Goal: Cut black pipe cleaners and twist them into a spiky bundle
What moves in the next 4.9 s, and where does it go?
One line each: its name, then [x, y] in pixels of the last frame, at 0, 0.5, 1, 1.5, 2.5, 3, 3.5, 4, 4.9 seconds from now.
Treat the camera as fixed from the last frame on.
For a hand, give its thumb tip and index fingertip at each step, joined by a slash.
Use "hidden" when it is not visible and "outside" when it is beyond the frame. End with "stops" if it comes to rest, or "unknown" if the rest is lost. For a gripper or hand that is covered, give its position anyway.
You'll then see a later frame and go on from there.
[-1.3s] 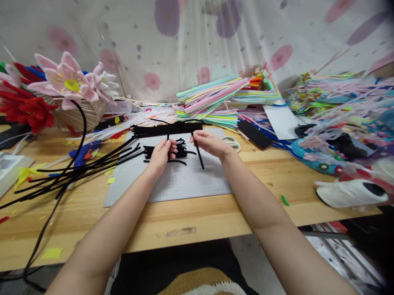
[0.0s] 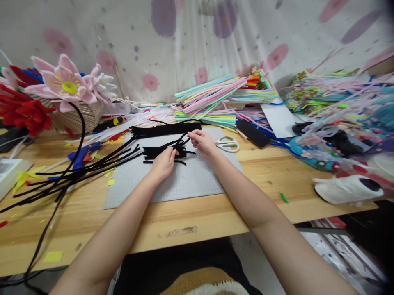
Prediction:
white-handled scissors: [225, 144] [223, 145] [218, 138] [184, 148] [189, 140] [191, 142] [221, 140] stops
small bunch of black pipe cleaners: [181, 143] [166, 142] [163, 142] [156, 142] [173, 143] [170, 142] [169, 146] hidden hidden
left hand: [175, 150]/[178, 156] [158, 150]/[161, 154] [156, 150]/[158, 154] [151, 148]/[154, 151] [166, 151]/[169, 154] [159, 148]/[163, 150] [169, 159]/[164, 146] [172, 152]/[169, 142] [127, 160]/[118, 148]
right hand: [187, 133]/[191, 137] [223, 142]/[220, 138] [221, 142]/[220, 141] [189, 132]/[176, 158] [198, 126]/[183, 145] [194, 129]/[186, 153] [221, 144]/[222, 142] stops

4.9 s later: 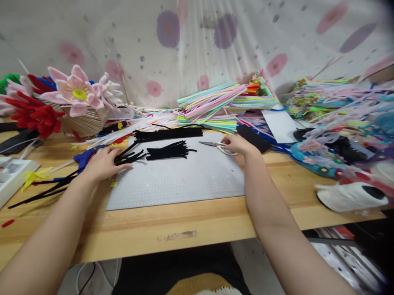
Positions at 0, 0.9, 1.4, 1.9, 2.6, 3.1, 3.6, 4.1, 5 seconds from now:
loose bundle of long black pipe cleaners: [84, 173] [145, 125] [166, 131] [152, 134] stops
small bunch of black pipe cleaners: hidden hidden hidden [183, 122] [177, 135] [171, 146] [172, 148] [185, 149] [185, 151]
left hand: [130, 163]/[121, 150] [166, 123]/[167, 117] [179, 125]/[181, 123] [172, 128]/[166, 127] [164, 143]/[166, 148] [173, 145]/[176, 155] [173, 142]/[180, 155] [181, 153]/[186, 161] [187, 166]/[185, 168]
right hand: [223, 148]/[222, 144] [221, 144]/[222, 140] [203, 130]/[204, 126] [199, 123]/[195, 130] [193, 135]/[192, 146] [173, 149]/[178, 154] [172, 149]/[172, 149] [177, 146]/[173, 144] [179, 141]/[178, 145]

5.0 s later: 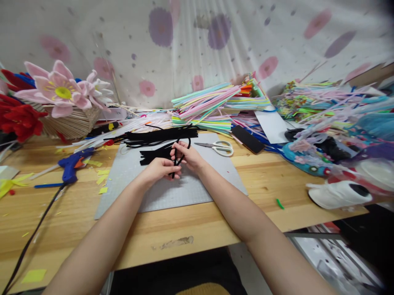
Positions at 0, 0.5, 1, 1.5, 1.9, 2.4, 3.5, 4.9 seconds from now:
white-handled scissors: [219, 147] [219, 147] [219, 147] [219, 147] [219, 147] [216, 148] [186, 147] [191, 145]
small bunch of black pipe cleaners: [180, 153] [181, 154] [183, 156] [191, 165] [166, 152] [163, 151] [167, 148] [167, 149]
left hand: [182, 169]/[180, 171] [178, 167]/[180, 166] [181, 176]/[179, 169] [186, 185]/[185, 181] [168, 163]/[164, 160] [164, 165]/[160, 163] [160, 161]/[160, 158] [156, 160]/[159, 157]
right hand: [173, 144]/[173, 147] [174, 143]/[174, 146] [182, 135]/[182, 145] [204, 127]/[200, 140] [213, 138]/[214, 135] [222, 152]/[220, 148] [192, 134]/[175, 153] [194, 133]/[186, 150]

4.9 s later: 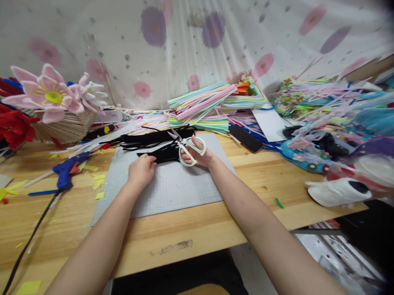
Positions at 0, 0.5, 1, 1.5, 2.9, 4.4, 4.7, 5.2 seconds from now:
white-handled scissors: [188, 147] [210, 135] [208, 136] [211, 143] stops
loose bundle of long black pipe cleaners: [143, 139] [143, 139] [143, 139] [143, 137] [135, 145] [146, 146] stops
left hand: [153, 162]/[156, 160] [152, 158]/[151, 153] [152, 146]/[151, 145] [150, 144]/[147, 132] [137, 135]/[136, 133] [149, 158]/[151, 156] [141, 161]/[143, 159] [141, 160]/[142, 159]
right hand: [191, 134]/[184, 152] [218, 124]/[205, 134] [205, 129]/[203, 136] [211, 148]/[209, 147] [163, 146]/[161, 137] [237, 127]/[236, 130] [296, 113]/[296, 118] outside

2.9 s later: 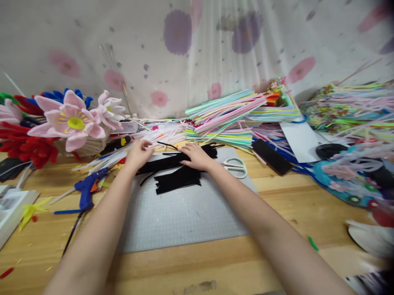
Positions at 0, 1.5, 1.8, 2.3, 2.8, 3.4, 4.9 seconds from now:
loose bundle of long black pipe cleaners: [154, 165] [166, 169] stops
left hand: [154, 150]/[152, 146] [169, 181]/[170, 178] [161, 185]/[162, 182] [160, 184]/[161, 181] [164, 183]/[166, 181] [180, 188]/[176, 176] [175, 178]/[175, 174]
right hand: [181, 163]/[178, 151] [273, 159]/[270, 159] [358, 152]/[354, 154] outside unknown

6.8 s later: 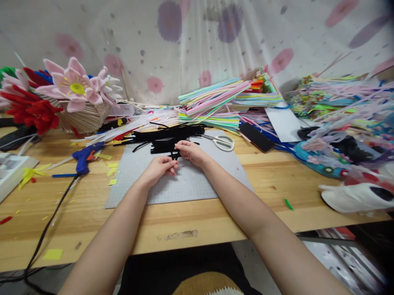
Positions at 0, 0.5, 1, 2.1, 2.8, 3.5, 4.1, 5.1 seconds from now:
short black pipe cleaner: [174, 157] [177, 155] [179, 154] [178, 151] [177, 151] [178, 154] [178, 157] [182, 155]
left hand: [181, 162]/[177, 166] [181, 163]/[180, 166] [178, 159]/[183, 161] [179, 162]/[180, 165] [182, 164]/[181, 167] [180, 167]/[180, 169] [183, 169]/[180, 173] [187, 164]/[184, 167]
right hand: [174, 145]/[177, 149] [175, 144]/[174, 149] [176, 141]/[177, 145] [178, 139]/[174, 142] [178, 139]/[176, 142] [177, 145]/[177, 145] [176, 147]/[176, 147] [178, 142]/[184, 144]

